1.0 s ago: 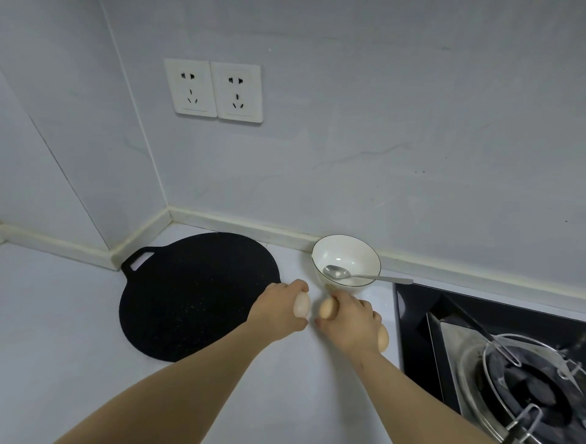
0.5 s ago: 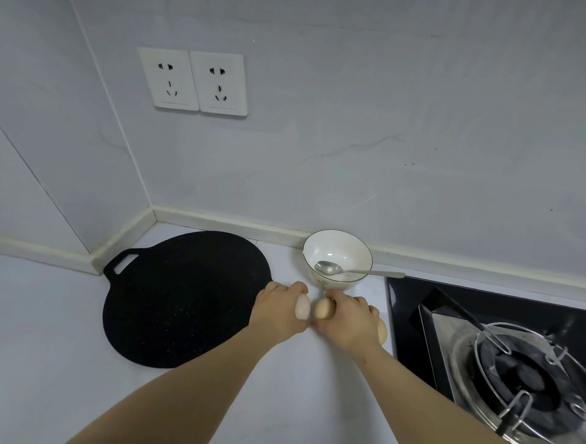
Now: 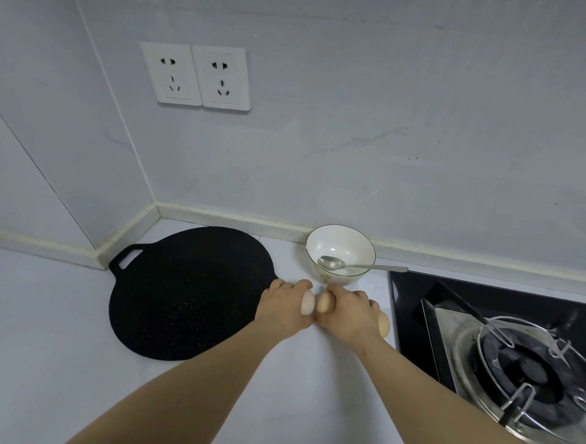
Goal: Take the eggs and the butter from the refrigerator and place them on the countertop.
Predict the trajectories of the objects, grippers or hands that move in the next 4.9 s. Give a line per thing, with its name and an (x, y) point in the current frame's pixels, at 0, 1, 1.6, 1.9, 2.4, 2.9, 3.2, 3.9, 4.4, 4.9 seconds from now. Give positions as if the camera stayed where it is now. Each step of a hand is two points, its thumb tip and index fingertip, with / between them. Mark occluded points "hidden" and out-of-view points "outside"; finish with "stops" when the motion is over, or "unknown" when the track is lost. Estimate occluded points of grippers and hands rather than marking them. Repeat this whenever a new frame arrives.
blue and gold butter packet: hidden outside outside outside outside outside outside (247, 434) (307, 383) (293, 363)
blue and gold butter packet: hidden outside outside outside outside outside outside (316, 411) (356, 382) (348, 366)
left hand: (312, 310)/(309, 278) (167, 393)/(169, 346) outside outside outside outside outside outside (300, 388)/(305, 405) (282, 368)/(285, 376)
right hand: (317, 307)/(324, 293) (204, 403)/(207, 376) outside outside outside outside outside (324, 435)/(332, 437) (370, 396)/(376, 397) (350, 379)/(358, 373)

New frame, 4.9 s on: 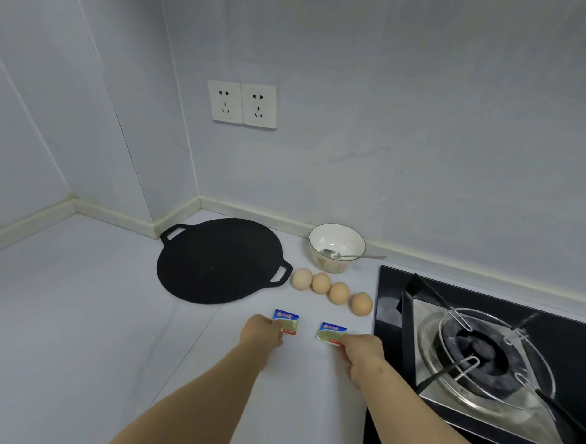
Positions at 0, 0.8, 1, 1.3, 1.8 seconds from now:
left hand: (276, 320)/(277, 326) (284, 319)/(276, 328) (285, 315)/(277, 325) stops
right hand: (330, 340)/(337, 338) (345, 342)/(341, 343) stops

